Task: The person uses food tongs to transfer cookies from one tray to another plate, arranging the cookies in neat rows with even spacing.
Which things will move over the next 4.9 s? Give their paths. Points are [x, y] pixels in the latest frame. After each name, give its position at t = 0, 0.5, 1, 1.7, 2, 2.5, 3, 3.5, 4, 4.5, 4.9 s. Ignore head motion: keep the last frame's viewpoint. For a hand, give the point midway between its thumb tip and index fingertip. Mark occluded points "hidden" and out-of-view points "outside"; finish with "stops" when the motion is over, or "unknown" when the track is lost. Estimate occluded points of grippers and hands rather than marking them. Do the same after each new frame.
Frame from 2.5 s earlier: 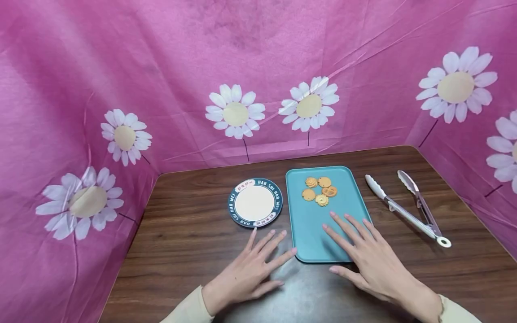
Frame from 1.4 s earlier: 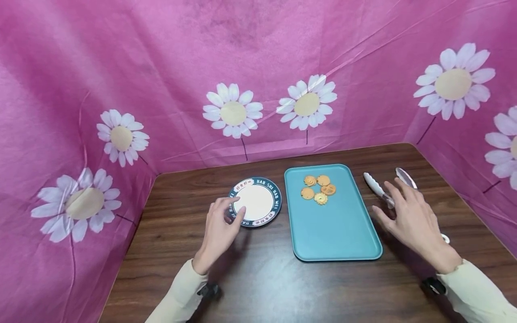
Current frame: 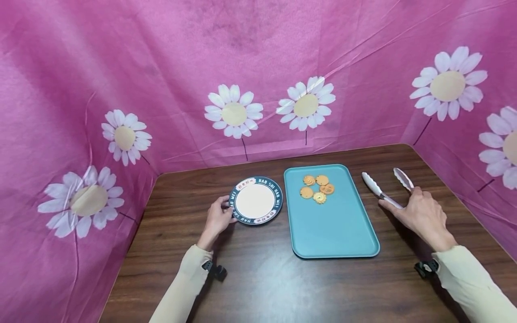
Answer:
metal food tongs with white tips: [399, 198] [399, 199] [396, 196] [378, 201] [368, 207] [358, 215] [353, 213] [347, 210] [347, 208] [344, 204] [338, 199]
pale yellow swirl cookie: [319, 197] [319, 197] [319, 197] [319, 197] [319, 197] [319, 197] [319, 197] [319, 197] [318, 195] [317, 193] [312, 189]
right hand: [409, 200] [406, 202] [404, 200] [383, 199] [373, 208] [365, 214] [362, 214] [355, 211] [354, 209] [353, 205] [348, 201]

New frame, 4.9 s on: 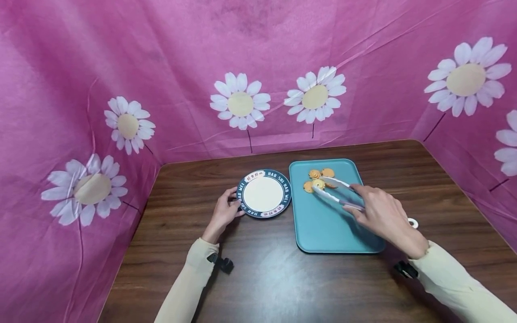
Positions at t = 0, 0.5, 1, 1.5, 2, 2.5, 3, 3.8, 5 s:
metal food tongs with white tips: [350, 197] [331, 195] [312, 191] [294, 190] [282, 193] [273, 192] [273, 191] [290, 187] [330, 191]
pale yellow swirl cookie: [318, 185] [301, 184] [283, 185] [269, 188] [257, 190] [249, 189] stops
right hand: [356, 198] [336, 195] [316, 194] [299, 193] [286, 194] [277, 193] [277, 193] [293, 189] [334, 192]

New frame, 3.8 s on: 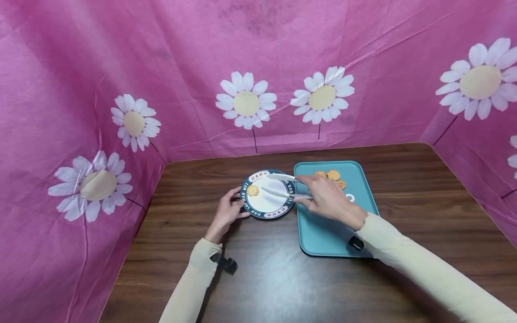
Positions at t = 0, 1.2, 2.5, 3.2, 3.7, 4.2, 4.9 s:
metal food tongs with white tips: [295, 188] [335, 193] [346, 199] [343, 197] [333, 194] [316, 193] [299, 194]
round golden cookie: [315, 189] [315, 189] [317, 187] [313, 186] [304, 185] [288, 185] [273, 188]
right hand: [298, 190] [340, 195] [352, 199] [349, 197] [338, 196] [321, 195] [303, 195]

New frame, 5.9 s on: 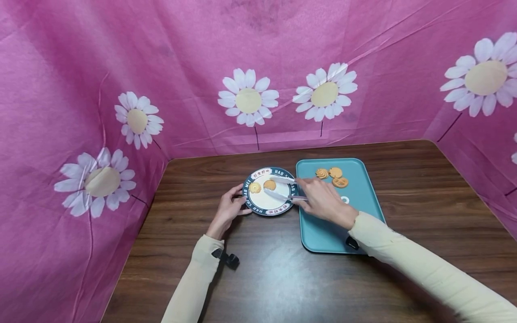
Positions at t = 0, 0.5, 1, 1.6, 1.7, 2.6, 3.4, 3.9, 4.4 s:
metal food tongs with white tips: [294, 190] [294, 190] [306, 189] [330, 187] [333, 187] [362, 189] [371, 193] stops
right hand: [299, 192] [298, 191] [309, 190] [334, 189] [338, 190] [368, 191] [377, 195] stops

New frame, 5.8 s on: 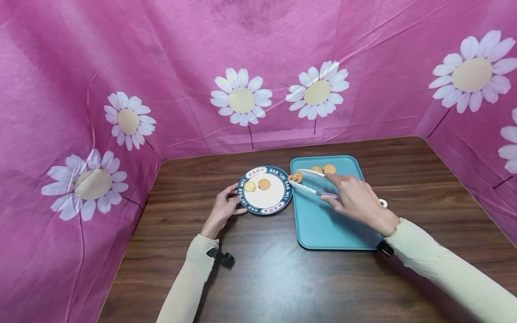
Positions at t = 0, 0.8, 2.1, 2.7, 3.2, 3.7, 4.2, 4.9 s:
metal food tongs with white tips: [325, 187] [310, 186] [306, 184] [323, 178] [341, 176] [352, 174] [357, 178] [357, 180]
pretzel-shaped golden cookie: [295, 179] [283, 181] [279, 180] stops
right hand: [329, 187] [314, 187] [309, 185] [326, 179] [345, 177] [356, 176] [363, 179] [364, 182]

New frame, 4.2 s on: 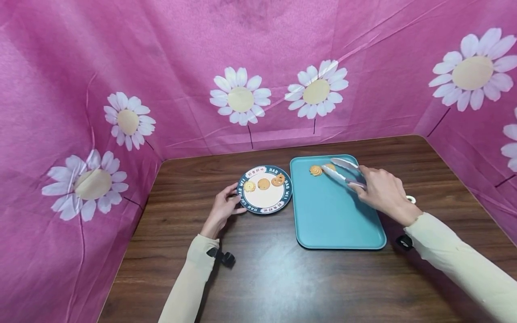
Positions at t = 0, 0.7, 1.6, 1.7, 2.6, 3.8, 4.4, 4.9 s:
metal food tongs with white tips: [356, 178] [357, 180] [357, 180] [357, 180] [338, 183] [303, 197] [295, 199] [292, 200]
round golden cookie: [330, 168] [330, 168] [328, 168] [328, 167] [308, 171] [274, 190] [266, 195] [264, 196]
right hand: [362, 178] [363, 181] [363, 182] [363, 181] [343, 184] [308, 198] [300, 201] [296, 202]

